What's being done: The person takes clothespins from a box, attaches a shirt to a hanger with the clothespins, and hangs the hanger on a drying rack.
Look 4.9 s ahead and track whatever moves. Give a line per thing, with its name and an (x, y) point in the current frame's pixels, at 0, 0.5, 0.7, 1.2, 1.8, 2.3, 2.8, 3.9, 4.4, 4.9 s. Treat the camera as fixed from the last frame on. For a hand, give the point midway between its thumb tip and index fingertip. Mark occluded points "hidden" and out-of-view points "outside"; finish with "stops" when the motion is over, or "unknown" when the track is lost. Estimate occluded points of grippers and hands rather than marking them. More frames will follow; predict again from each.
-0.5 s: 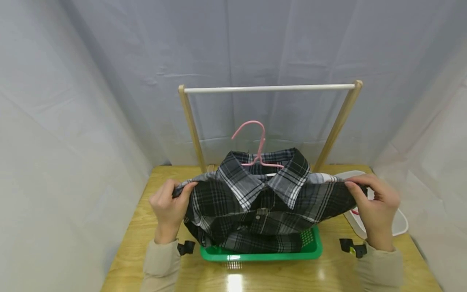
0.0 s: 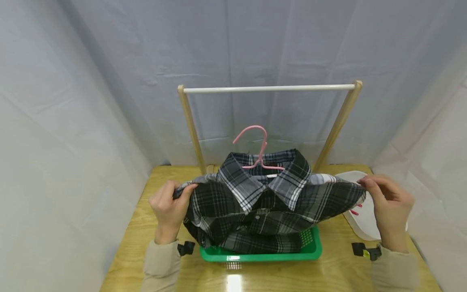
red clothespin: (354, 213) (354, 213) (354, 213) (354, 213) (354, 213) (356, 212) (358, 211) (364, 207) (371, 199) (374, 189)
right hand: (356, 178) (366, 183) (367, 183) (360, 188) (353, 197) unknown

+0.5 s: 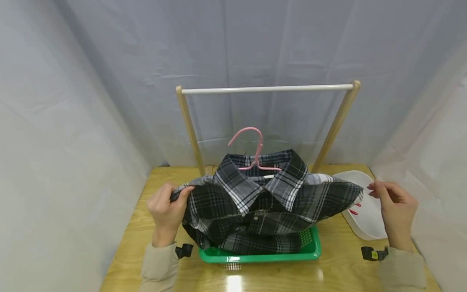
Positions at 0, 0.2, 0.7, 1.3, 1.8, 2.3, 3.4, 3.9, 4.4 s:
red clothespin: (353, 212) (353, 212) (353, 212) (353, 212) (355, 211) (357, 211) (362, 206) (369, 198) (371, 188)
right hand: (364, 182) (365, 182) (358, 187) (351, 196) unknown

